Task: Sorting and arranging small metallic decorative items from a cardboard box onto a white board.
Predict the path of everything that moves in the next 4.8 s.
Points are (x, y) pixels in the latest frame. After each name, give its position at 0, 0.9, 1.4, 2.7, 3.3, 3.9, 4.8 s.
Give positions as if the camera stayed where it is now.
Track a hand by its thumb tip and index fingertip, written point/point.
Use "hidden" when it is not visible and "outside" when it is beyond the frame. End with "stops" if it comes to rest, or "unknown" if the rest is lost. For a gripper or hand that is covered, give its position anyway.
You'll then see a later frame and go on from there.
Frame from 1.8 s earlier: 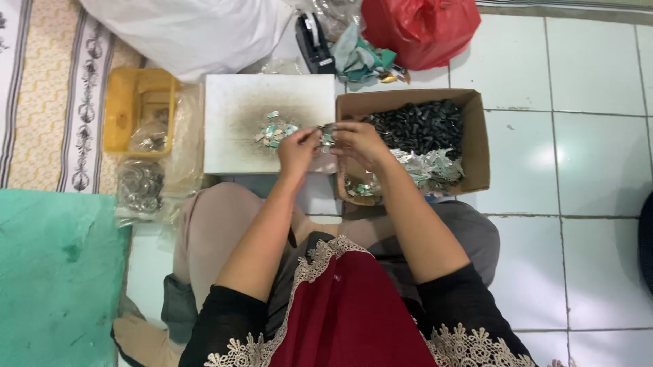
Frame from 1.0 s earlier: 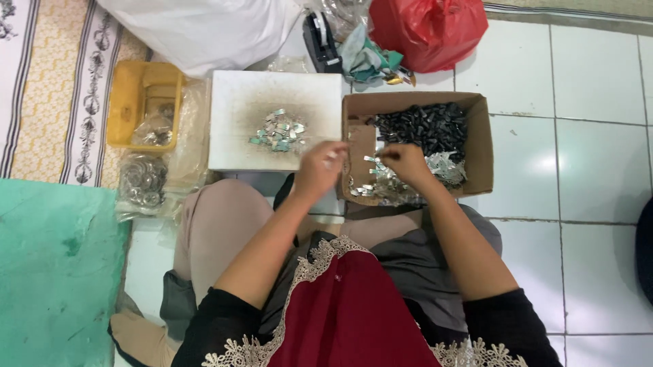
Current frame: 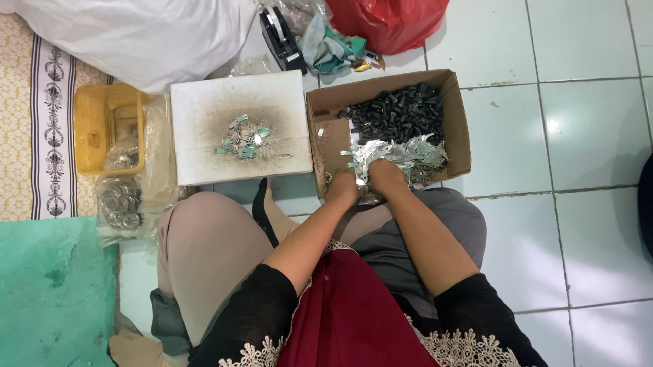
handful of silver and green metal pieces: hidden (361, 178) (358, 175) (362, 162) (310, 146) (254, 135) hidden
left hand: (359, 190)/(350, 178) (354, 185)/(351, 180) (354, 188)/(354, 188) (359, 169)/(351, 154) (305, 150)/(300, 140) (266, 145)/(258, 132) (358, 194)/(343, 169)
right hand: (377, 176)/(376, 175) (367, 185)/(364, 176) (365, 187)/(364, 178) (365, 165)/(366, 156) (311, 145)/(314, 134) (300, 137)/(296, 124) (370, 179)/(364, 170)

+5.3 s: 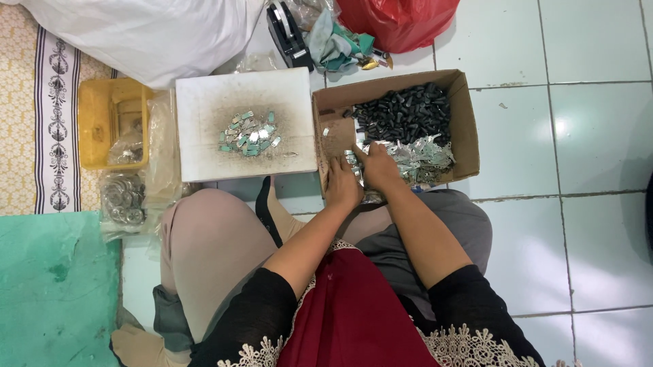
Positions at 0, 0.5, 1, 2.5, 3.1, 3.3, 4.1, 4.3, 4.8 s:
handful of silver and green metal pieces: hidden hidden hidden (367, 152) (360, 156) (358, 156) (357, 155) (360, 153) (356, 165)
left hand: (354, 182)/(342, 158) (352, 178)/(342, 158) (350, 167)/(346, 163) (355, 162)/(356, 157) (351, 151)/(351, 146) (349, 152)/(349, 148) (350, 151)/(348, 146) (348, 151)/(347, 146) (354, 166)/(352, 159)
right hand: (367, 166)/(355, 150) (364, 156)/(360, 149) (362, 161)/(362, 150) (372, 151)/(373, 143) (364, 162)/(365, 151) (363, 163)/(363, 154) (360, 165)/(362, 157) (368, 162)/(370, 154) (364, 161)/(359, 157)

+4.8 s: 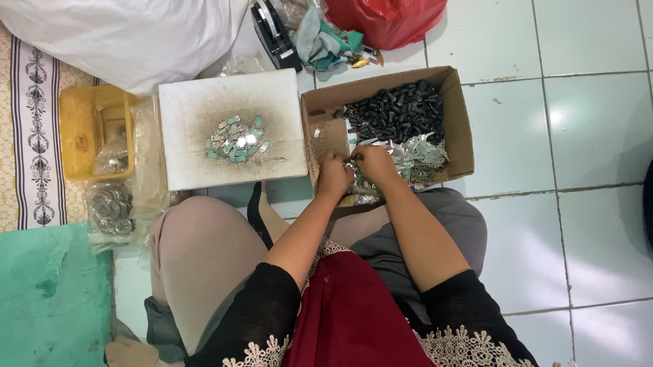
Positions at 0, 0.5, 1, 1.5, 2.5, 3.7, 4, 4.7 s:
left hand: (348, 167)/(346, 159) (347, 183)/(345, 169) (345, 185)/(345, 175) (346, 184)/(346, 172) (352, 177)/(354, 170) (328, 175)/(330, 168) (341, 177)/(342, 178) (341, 182)/(341, 185)
right hand: (358, 162)/(353, 157) (361, 178)/(356, 164) (357, 169)/(354, 164) (357, 182)/(355, 165) (360, 172)/(354, 169) (362, 164)/(356, 156) (359, 177)/(350, 172) (357, 186)/(349, 177)

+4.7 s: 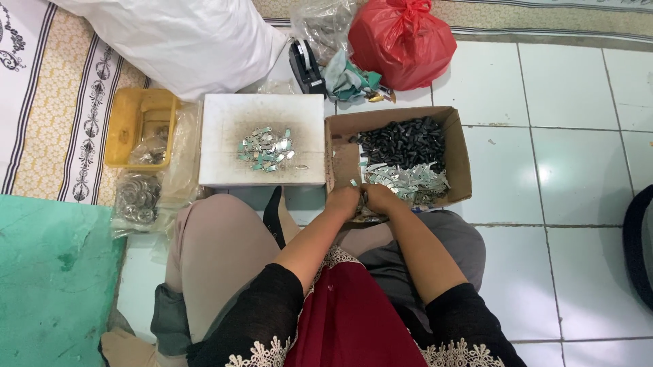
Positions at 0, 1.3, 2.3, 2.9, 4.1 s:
handful of silver and green metal pieces: (362, 197) (358, 198) (313, 149) (263, 137) hidden
left hand: (353, 195)/(353, 199) (345, 199)/(346, 205) (309, 153)/(310, 151) (263, 145)/(256, 136) (368, 204)/(367, 192)
right hand: (367, 201)/(360, 193) (362, 205)/(363, 203) (327, 156)/(325, 150) (336, 142)/(332, 132) (401, 189)/(400, 190)

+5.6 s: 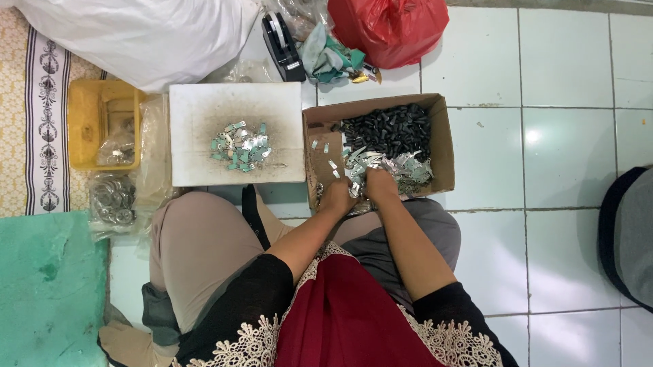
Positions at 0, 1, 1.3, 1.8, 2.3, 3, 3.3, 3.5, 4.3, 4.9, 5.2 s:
handful of silver and green metal pieces: (356, 187) (359, 184) (361, 181) (363, 183) (351, 173) (246, 145) (235, 143) (242, 147) hidden hidden hidden
left hand: (355, 200)/(350, 188) (350, 193)/(349, 188) (357, 183)/(355, 177) (359, 184)/(359, 177) (350, 176)/(341, 163) (243, 156)/(235, 143) (227, 153)/(220, 140) (234, 158)/(231, 146) (342, 202)/(338, 192) (345, 201)/(340, 189) (344, 201)/(341, 187)
right hand: (368, 184)/(369, 179) (370, 182)/(371, 171) (368, 181)/(369, 170) (367, 175)/(364, 169) (358, 168)/(355, 161) (256, 147)/(253, 134) (259, 145)/(245, 135) (275, 142)/(265, 128) (376, 190)/(378, 190) (369, 191)/(363, 186) (357, 197)/(351, 175)

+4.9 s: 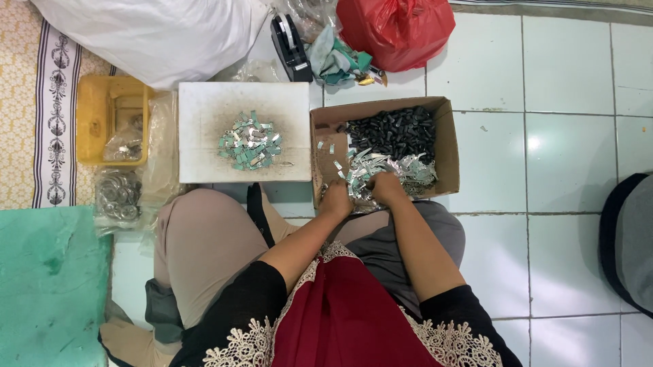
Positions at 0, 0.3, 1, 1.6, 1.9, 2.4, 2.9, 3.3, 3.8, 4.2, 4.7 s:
handful of silver and green metal pieces: (358, 186) (353, 188) (354, 186) (354, 187) (358, 178) (352, 167) (279, 143) (248, 130) (247, 136) hidden hidden
left hand: (350, 200)/(345, 188) (349, 200)/(346, 186) (347, 199)/(345, 188) (348, 192)/(349, 189) (354, 183)/(355, 179) (344, 168)/(344, 160) (281, 145)/(272, 138) (248, 137)/(239, 128) (261, 150)/(257, 139) (360, 197)/(360, 197) (357, 203)/(342, 188)
right hand: (374, 191)/(368, 186) (363, 196)/(357, 175) (359, 194)/(358, 180) (361, 189)/(357, 180) (361, 173)/(363, 166) (356, 166)/(358, 158) (283, 144)/(284, 128) (263, 138)/(255, 120) (328, 146)/(330, 133) (371, 194)/(370, 186) (369, 197)/(371, 192)

